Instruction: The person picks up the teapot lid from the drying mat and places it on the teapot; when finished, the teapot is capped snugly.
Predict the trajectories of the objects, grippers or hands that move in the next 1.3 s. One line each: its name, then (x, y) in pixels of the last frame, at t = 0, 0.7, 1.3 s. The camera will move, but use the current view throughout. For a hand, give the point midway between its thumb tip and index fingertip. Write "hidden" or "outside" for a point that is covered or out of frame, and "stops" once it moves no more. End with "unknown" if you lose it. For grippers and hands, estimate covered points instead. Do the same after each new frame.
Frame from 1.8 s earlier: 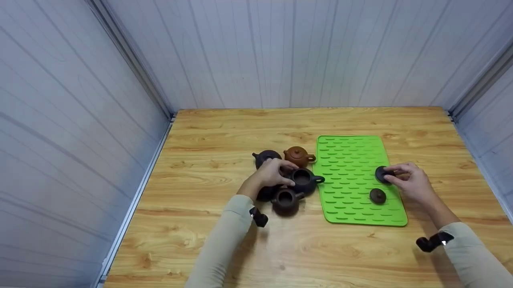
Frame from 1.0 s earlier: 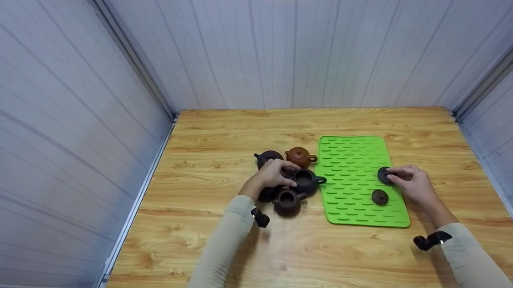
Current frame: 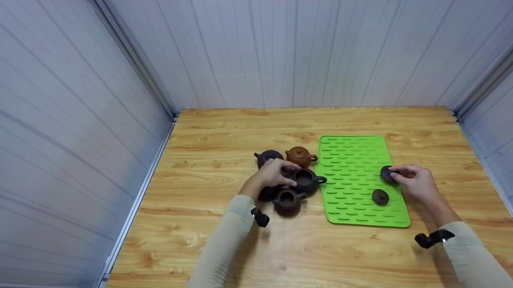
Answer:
black teapot lid: (390, 174) (387, 175) (375, 174)
right hand: (387, 169) (386, 170) (373, 171)

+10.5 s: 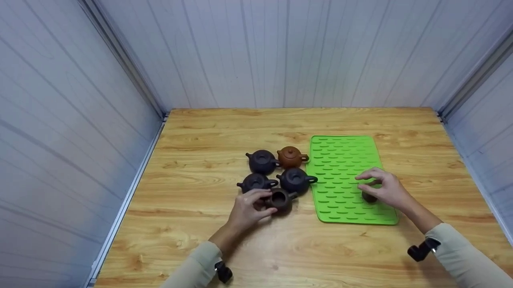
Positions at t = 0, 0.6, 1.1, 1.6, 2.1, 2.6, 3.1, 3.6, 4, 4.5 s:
dark brown teapot lid: (370, 195) (370, 195) (370, 195) (370, 195) (367, 196) (360, 198) (349, 199) (329, 199) (314, 195) (298, 189)
right hand: (354, 182) (361, 191) (366, 194) (367, 194) (366, 195) (357, 197) (347, 199) (326, 198) (311, 194) (296, 190)

